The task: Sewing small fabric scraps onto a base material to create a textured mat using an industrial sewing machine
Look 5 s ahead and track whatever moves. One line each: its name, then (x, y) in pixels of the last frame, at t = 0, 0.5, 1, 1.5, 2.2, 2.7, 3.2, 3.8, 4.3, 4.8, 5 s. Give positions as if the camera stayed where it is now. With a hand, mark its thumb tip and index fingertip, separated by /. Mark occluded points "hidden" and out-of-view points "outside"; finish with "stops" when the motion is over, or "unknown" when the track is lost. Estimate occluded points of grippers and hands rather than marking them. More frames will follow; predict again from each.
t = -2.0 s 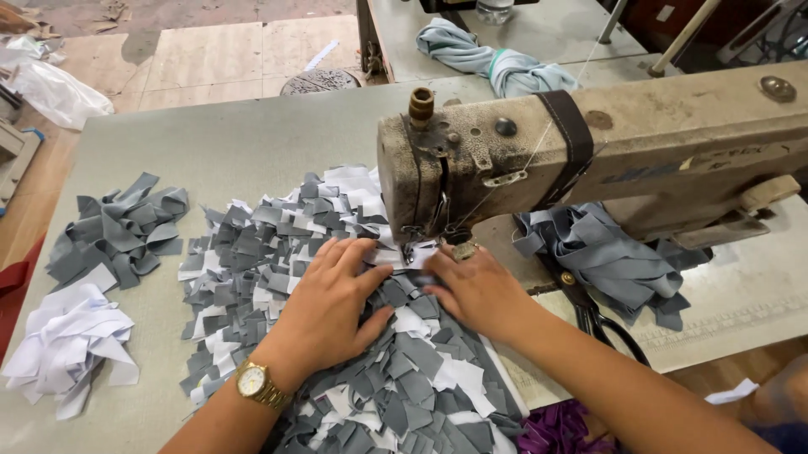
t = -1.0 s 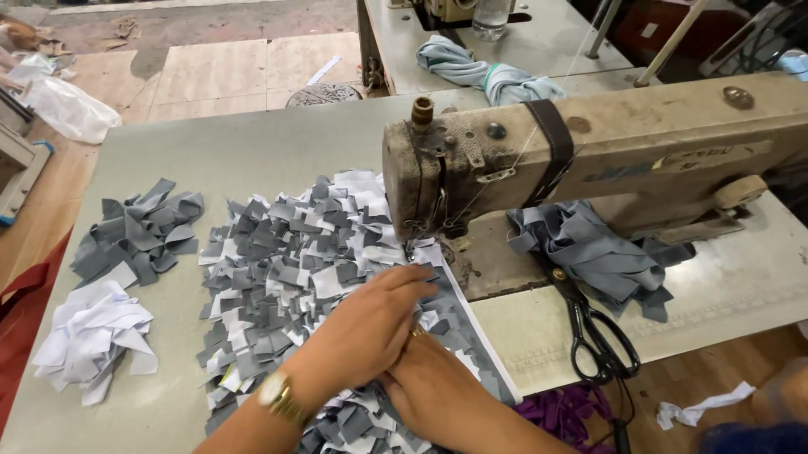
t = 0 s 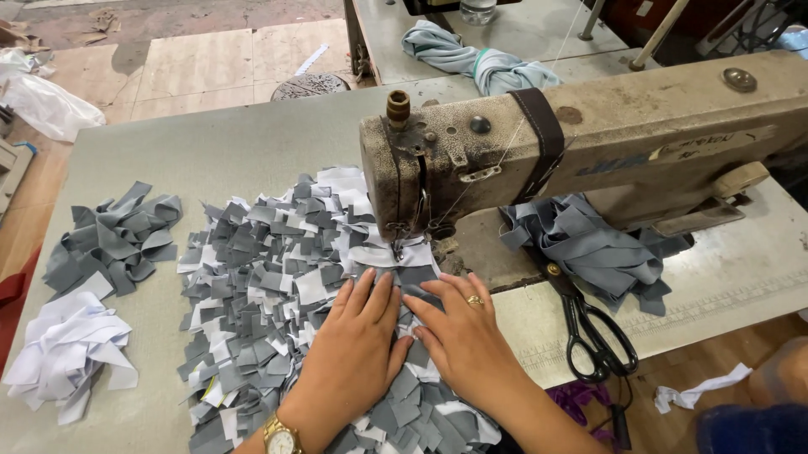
white fabric strip: hidden hidden hidden hidden hidden (64, 320) outside (413, 400) (434, 331) (421, 268) (412, 266)
left hand: (413, 338)/(398, 286) (402, 344)/(401, 296) (395, 354)/(400, 300) (386, 368)/(385, 311) outside (89, 323)/(76, 328) outside (418, 402)/(406, 418) (412, 327)/(413, 338) (397, 273)/(398, 272) (382, 272)/(382, 274)
right hand: (421, 328)/(407, 298) (429, 363)/(406, 335) (455, 379)/(456, 364) (404, 375)/(401, 319) (427, 335)/(421, 294) (468, 338)/(469, 307) (468, 341)/(474, 304) (465, 369)/(454, 330) (455, 330)/(453, 326) (435, 267)/(445, 265) (429, 266)/(440, 262)

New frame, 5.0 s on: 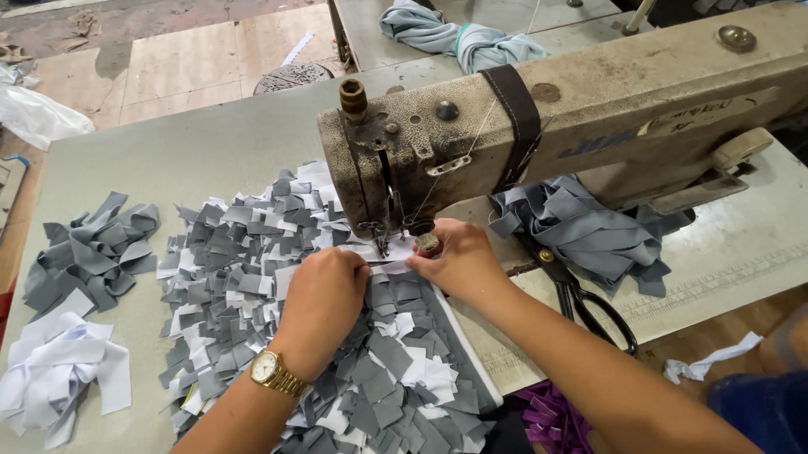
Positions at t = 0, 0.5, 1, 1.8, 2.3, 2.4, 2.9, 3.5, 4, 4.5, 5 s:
gray and white shaggy fabric mat: (318, 325) (324, 324) (322, 323) (327, 318) stops
white fabric strip: (390, 266) (394, 263) (380, 263) (381, 257) (380, 250) (379, 247) (383, 250) (380, 250) (380, 250) hidden hidden
white fabric strip: hidden hidden hidden hidden hidden hidden hidden (24, 396) (389, 379) (403, 297) (372, 304)
left hand: (362, 273)/(363, 274) (390, 298)/(385, 289) (375, 302)/(379, 276) (371, 287)/(373, 272) (365, 284)/(371, 262) (366, 286)/(370, 260) (143, 348)/(148, 342) (40, 386)/(42, 391) (356, 384)/(366, 390) (387, 284)/(380, 290) (358, 274)/(347, 285)
right hand: (412, 262)/(424, 257) (412, 275)/(405, 264) (421, 283)/(393, 264) (412, 279)/(395, 258) (408, 282)/(396, 253) (411, 284)/(400, 261) (398, 282)/(396, 277) (353, 369)/(339, 326) (393, 407)/(388, 354) (415, 298)/(418, 289) (388, 320)/(396, 320)

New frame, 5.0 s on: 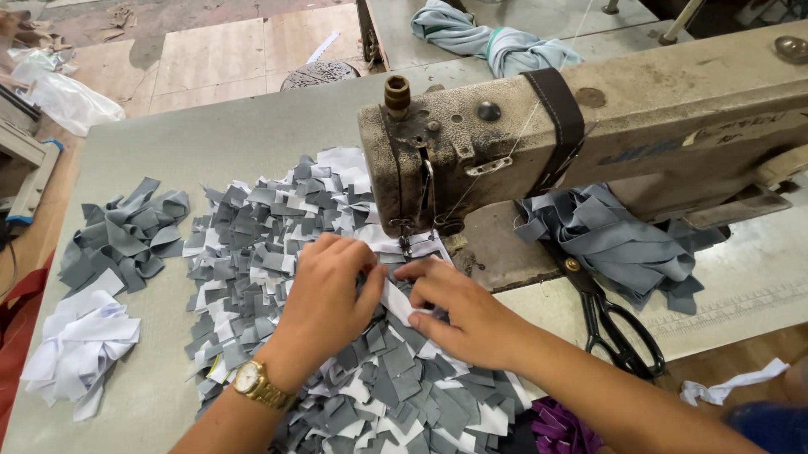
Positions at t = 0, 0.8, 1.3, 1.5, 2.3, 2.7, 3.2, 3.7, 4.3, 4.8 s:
white fabric strip: (396, 300) (417, 293) (415, 264) stops
left hand: (385, 269)/(373, 279) (398, 295)/(394, 292) (391, 273)/(384, 268) (392, 276)/(390, 260) (410, 312)/(409, 280) (404, 315)/(402, 278) (405, 314)/(408, 277) (403, 315)/(405, 275) (398, 313)/(402, 279) (397, 316)/(401, 282)
right hand: (412, 317)/(420, 317) (424, 296)/(428, 292) (433, 262)/(442, 246) (427, 265)/(436, 251) (438, 279)/(423, 270) (438, 274)/(428, 269) (437, 275)/(420, 266) stops

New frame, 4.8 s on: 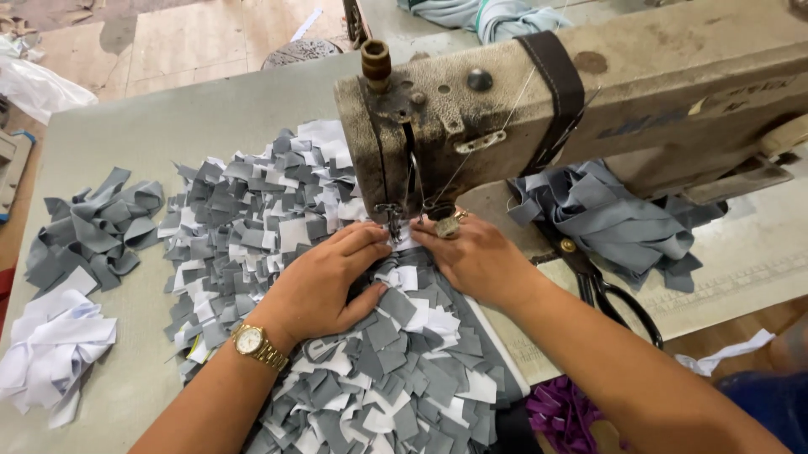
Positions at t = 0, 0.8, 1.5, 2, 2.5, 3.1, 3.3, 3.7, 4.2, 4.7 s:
white fabric strip: hidden hidden hidden hidden hidden (35, 357) outside outside (488, 356) (569, 331)
left hand: (384, 285)/(388, 251) (376, 288)/(372, 263) (358, 290)/(391, 267) (327, 295)/(356, 278) outside (3, 366)/(12, 356) outside outside (415, 315)/(422, 301) (398, 272)/(402, 269)
right hand: (429, 245)/(410, 233) (420, 266)/(425, 260) (425, 300)/(424, 265) (382, 349)/(366, 306) (387, 354)/(342, 320) (448, 349)/(421, 312) (472, 336)/(453, 300) (479, 337)/(462, 307) (482, 377)/(473, 359) (558, 322)/(543, 321)

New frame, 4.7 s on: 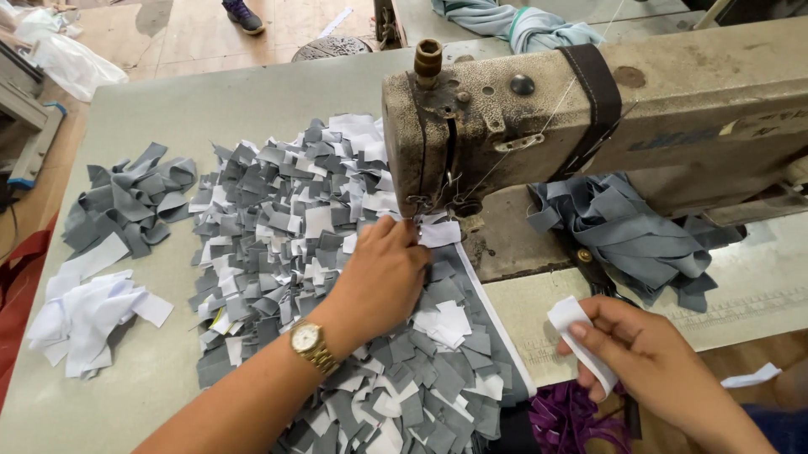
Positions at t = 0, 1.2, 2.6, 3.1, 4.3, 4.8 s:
gray and white shaggy fabric mat: (350, 275) (350, 275) (354, 272) (353, 269) (347, 248) (345, 246)
white fabric strip: (582, 340) (416, 254) (427, 250) (427, 246) (420, 221) (422, 223)
left hand: (417, 269)/(421, 266) (407, 295)/(415, 267) (417, 313)/(423, 265) (419, 306)/(425, 265) (394, 265)/(409, 236) (383, 266)/(403, 228)
right hand: (572, 331)/(556, 329) (427, 257)/(422, 249) (446, 288)/(432, 257) (451, 285)/(433, 251) (446, 261)/(432, 224) (461, 264)/(437, 260)

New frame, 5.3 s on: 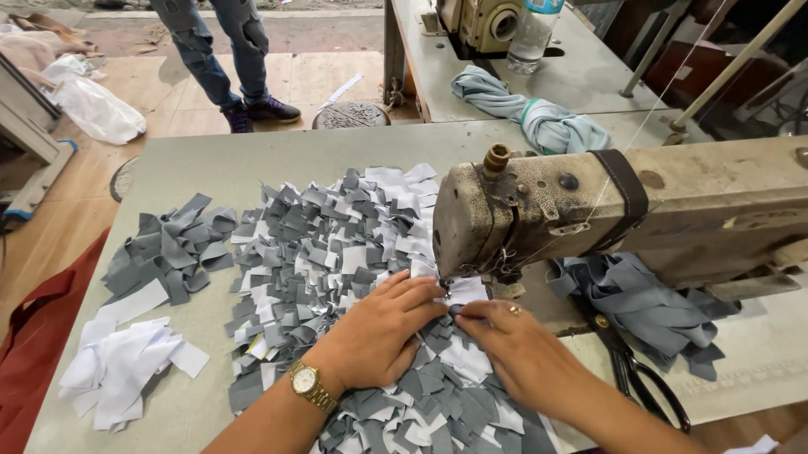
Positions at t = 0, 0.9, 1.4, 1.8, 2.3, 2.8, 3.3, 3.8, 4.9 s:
white fabric strip: hidden hidden hidden hidden hidden hidden hidden (143, 397) (493, 344)
left hand: (416, 343)/(448, 310) (422, 350)/(436, 329) (422, 352)/(456, 316) (425, 369)/(451, 332) (444, 396)/(444, 331) (436, 402)/(445, 332) (210, 394)/(214, 357) (165, 395)/(168, 383) (451, 317)/(462, 314)
right hand: (494, 352)/(456, 319) (480, 339)/(478, 315) (431, 391)/(431, 345) (459, 403)/(465, 346) (442, 442)/(437, 385) (472, 401)/(481, 344) (447, 408)/(436, 349) (442, 413)/(434, 349) (510, 356)/(495, 352)

